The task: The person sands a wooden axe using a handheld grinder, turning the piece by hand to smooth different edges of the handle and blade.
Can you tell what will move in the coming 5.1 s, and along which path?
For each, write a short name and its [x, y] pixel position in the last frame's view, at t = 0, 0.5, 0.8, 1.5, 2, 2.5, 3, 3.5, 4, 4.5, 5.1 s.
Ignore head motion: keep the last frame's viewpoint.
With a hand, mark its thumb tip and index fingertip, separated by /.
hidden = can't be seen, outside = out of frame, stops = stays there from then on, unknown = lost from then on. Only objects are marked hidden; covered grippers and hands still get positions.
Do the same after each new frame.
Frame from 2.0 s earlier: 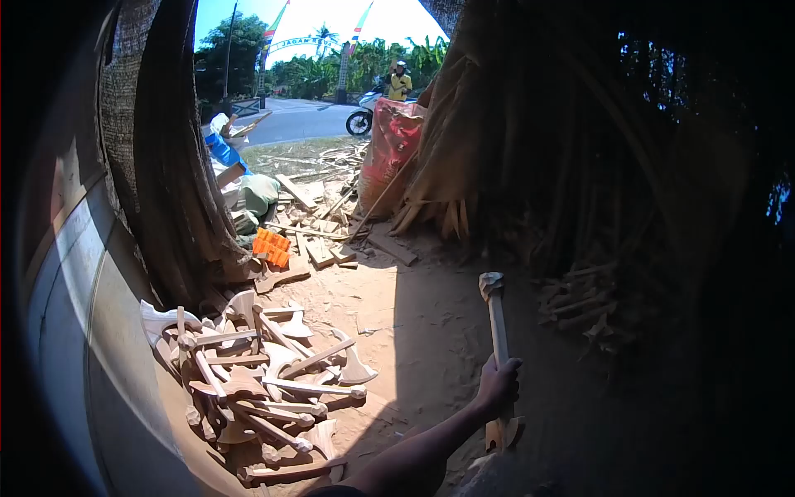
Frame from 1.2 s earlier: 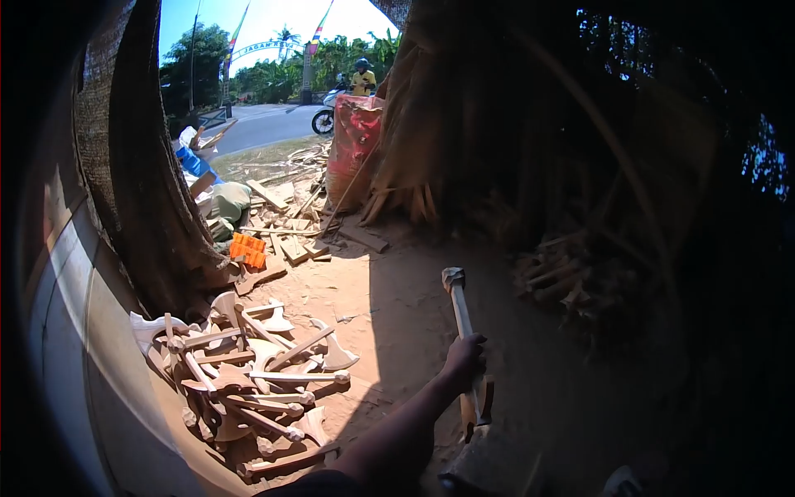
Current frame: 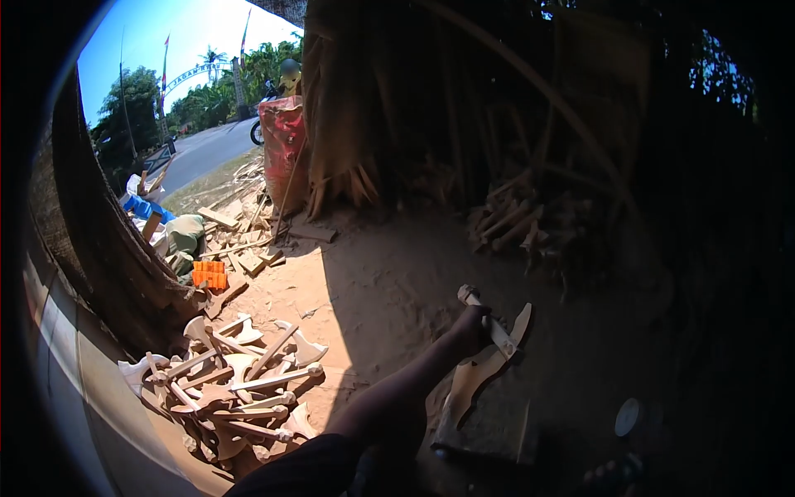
wooden axe with knobbed handle: [493, 335] [492, 299] [483, 302] [489, 291] [496, 310] [489, 296] [481, 296] [473, 295] [492, 308] [481, 361] [480, 361]
handheld angle grinder: [611, 473] [611, 473] [611, 473] [611, 473] [611, 473] [611, 473] [611, 473] [611, 473] [589, 433] [555, 404] [527, 412]
left hand: [489, 305]/[497, 313] [486, 286]/[502, 283] [477, 282]/[492, 274] [480, 291]/[489, 283] [486, 298]/[491, 310] [474, 287]/[490, 298] [467, 284]/[485, 293] [459, 279]/[476, 288] [492, 285]/[500, 300] [496, 336]/[488, 348] [494, 336]/[487, 347]
right hand: [635, 488]/[629, 454] [630, 480]/[616, 447] [629, 477]/[614, 445] [627, 479]/[609, 449] [627, 477]/[610, 447] [626, 477]/[605, 449] [626, 476]/[605, 449] [626, 476]/[610, 447] [618, 448]/[617, 431] [533, 435]/[573, 420] [500, 441]/[533, 412]

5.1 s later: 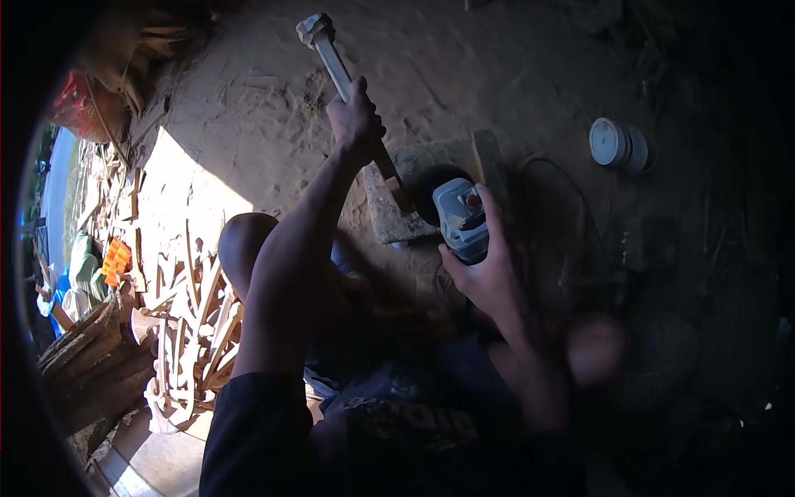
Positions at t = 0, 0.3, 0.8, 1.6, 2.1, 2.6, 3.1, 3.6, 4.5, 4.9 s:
wooden axe with knobbed handle: [361, 124] [363, 125] [378, 124] [361, 125] [360, 121] [356, 122] [361, 119] [353, 126] [372, 91] [391, 94]
handheld angle grinder: [463, 230] [458, 228] [463, 204] [462, 228] [446, 198] [457, 209] [449, 195] [481, 233] [587, 218] [513, 196]
left hand: [364, 78]/[361, 99] [366, 77]/[362, 98] [380, 79]/[376, 100] [361, 82]/[358, 99] [362, 80]/[359, 99] [355, 80]/[352, 100] [362, 79]/[360, 99] [350, 82]/[348, 100] [381, 101]/[382, 85] [372, 97]/[382, 81]
right hand: [447, 249]/[481, 185] [445, 250]/[473, 186] [450, 228]/[486, 161] [451, 252]/[484, 186] [438, 227]/[468, 157] [447, 240]/[474, 168] [437, 225]/[470, 153] [475, 255]/[503, 190] [564, 207]/[606, 169] [500, 178]/[522, 147]

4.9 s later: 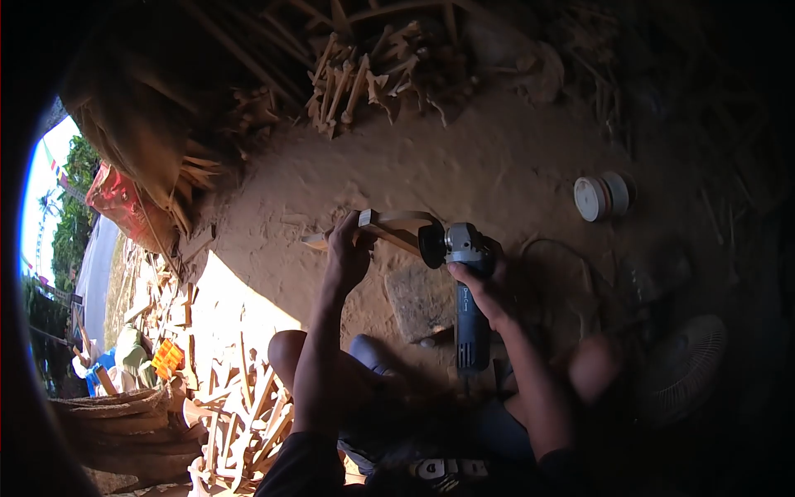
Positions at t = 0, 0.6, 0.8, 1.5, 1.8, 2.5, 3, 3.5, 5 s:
wooden axe with knobbed handle: [379, 229] [383, 232] [384, 236] [391, 239] [392, 249] [399, 256] [387, 241] [382, 236] [396, 250]
handheld angle grinder: [468, 276] [460, 273] [467, 279] [471, 283] [480, 291] [472, 290] [465, 290] [455, 275] [501, 295]
left hand: [368, 232]/[371, 221] [382, 240]/[383, 227] [381, 242]/[380, 230] [384, 247]/[383, 233] [375, 255]/[378, 235] [387, 260]/[379, 230] [378, 247]/[376, 233] [379, 240]/[377, 235] [385, 242]/[367, 226]
right hand: [454, 266]/[473, 240] [441, 266]/[458, 240] [449, 267]/[467, 247] [452, 272]/[467, 242] [469, 283]/[481, 257] [433, 274]/[452, 253] [451, 281]/[471, 249] [434, 273]/[454, 236] [485, 293]/[507, 264]

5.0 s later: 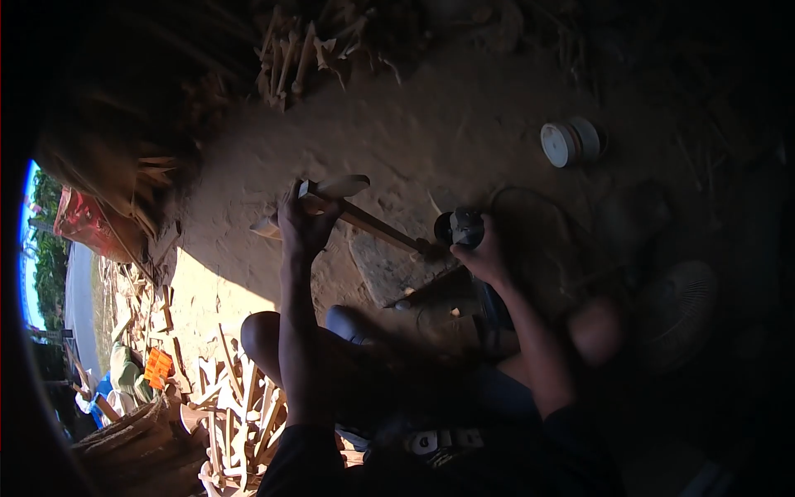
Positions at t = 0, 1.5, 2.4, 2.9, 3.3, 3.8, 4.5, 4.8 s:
wooden axe with knobbed handle: [352, 214] [339, 225] [342, 223] [343, 247] [349, 262] [297, 242] [230, 203] [244, 205]
handheld angle grinder: [472, 248] [459, 256] [456, 254] [471, 238] [478, 227] [485, 226] [476, 230] [464, 228]
left hand: [339, 207]/[319, 193] [305, 205]/[289, 204] [307, 204]/[291, 199] [298, 253]/[293, 239] [319, 263]/[329, 272] [282, 230]/[292, 231] [210, 179]/[228, 198] [237, 186]/[237, 189]
right hand: [455, 248]/[476, 215] [443, 263]/[465, 225] [443, 260]/[466, 222] [452, 245]/[484, 207] [456, 233]/[491, 195] [461, 227]/[498, 190] [453, 236]/[489, 188] [441, 237]/[474, 190]

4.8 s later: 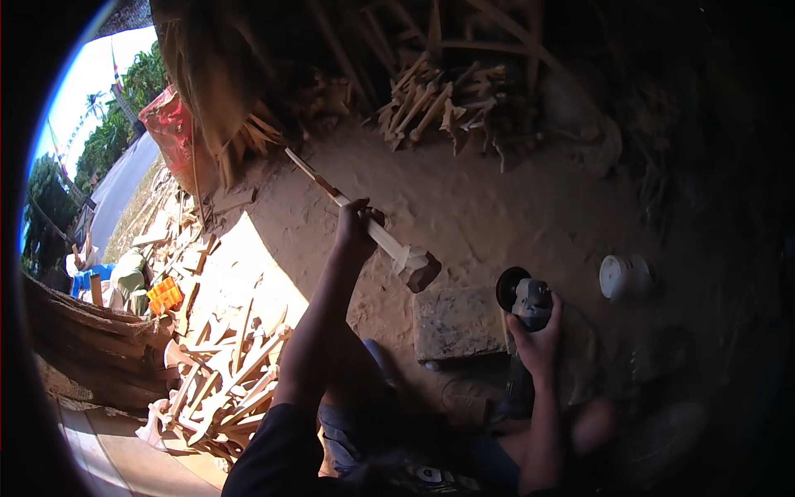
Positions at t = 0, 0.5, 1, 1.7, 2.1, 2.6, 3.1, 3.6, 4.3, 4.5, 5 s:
wooden axe with knobbed handle: [360, 217] [343, 208] [360, 202] [369, 199] [369, 199] [375, 198] [378, 199] [380, 199] [394, 231] [398, 228] [403, 200]
handheld angle grinder: [529, 318] [526, 314] [499, 320] [492, 322] [499, 320] [493, 321] [493, 322] [494, 323] [515, 319] [522, 320] [555, 323]
left hand: [362, 199]/[362, 201] [368, 202]/[370, 209] [393, 206]/[387, 213] [406, 207]/[397, 212] [402, 206]/[391, 210] [409, 205]/[397, 210] [410, 206]/[400, 211] [411, 205]/[402, 211] [409, 218]/[400, 223] [409, 215]/[400, 222] [424, 214]/[417, 219]
right hand: [510, 318]/[547, 292] [505, 314]/[545, 288] [481, 328]/[512, 293] [474, 328]/[503, 294] [480, 326]/[512, 293] [474, 328]/[504, 294] [475, 328]/[506, 294] [476, 331]/[510, 296] [493, 331]/[535, 295] [499, 329]/[541, 294] [546, 314]/[584, 292]

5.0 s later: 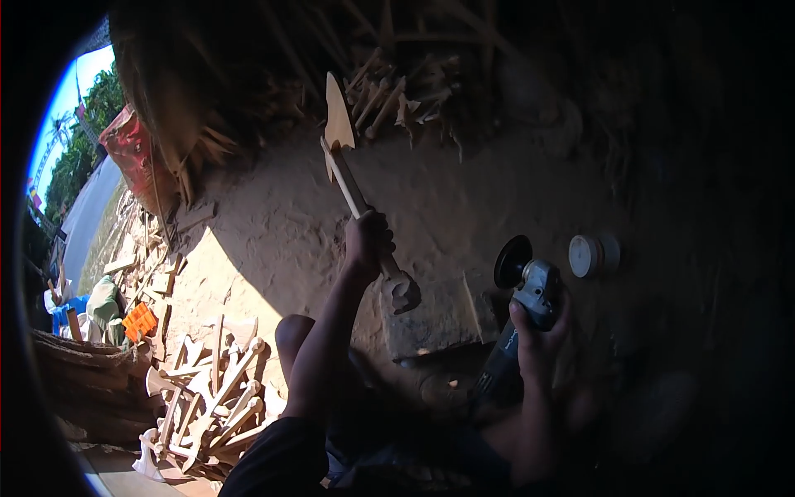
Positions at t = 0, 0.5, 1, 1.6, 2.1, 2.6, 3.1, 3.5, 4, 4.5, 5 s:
wooden axe with knobbed handle: [356, 201] [413, 195] [454, 304] [439, 313] stops
handheld angle grinder: [527, 313] [550, 318] [563, 319] [435, 322] [414, 325] [433, 319] [471, 303] [412, 320] [419, 320] [475, 299] [481, 297]
left hand: [379, 214]/[372, 219] [411, 217]/[412, 235] [447, 306]/[430, 308] [378, 320]/[385, 331] [377, 320]/[382, 325] stops
right hand: [516, 306]/[555, 279] [543, 308]/[578, 286] [551, 310]/[582, 295] [427, 335]/[440, 293] [408, 339]/[417, 298] [427, 332]/[439, 294] [462, 313]/[478, 277] [409, 336]/[418, 296] [415, 334]/[424, 295] [469, 308]/[485, 275] [474, 306]/[493, 275]

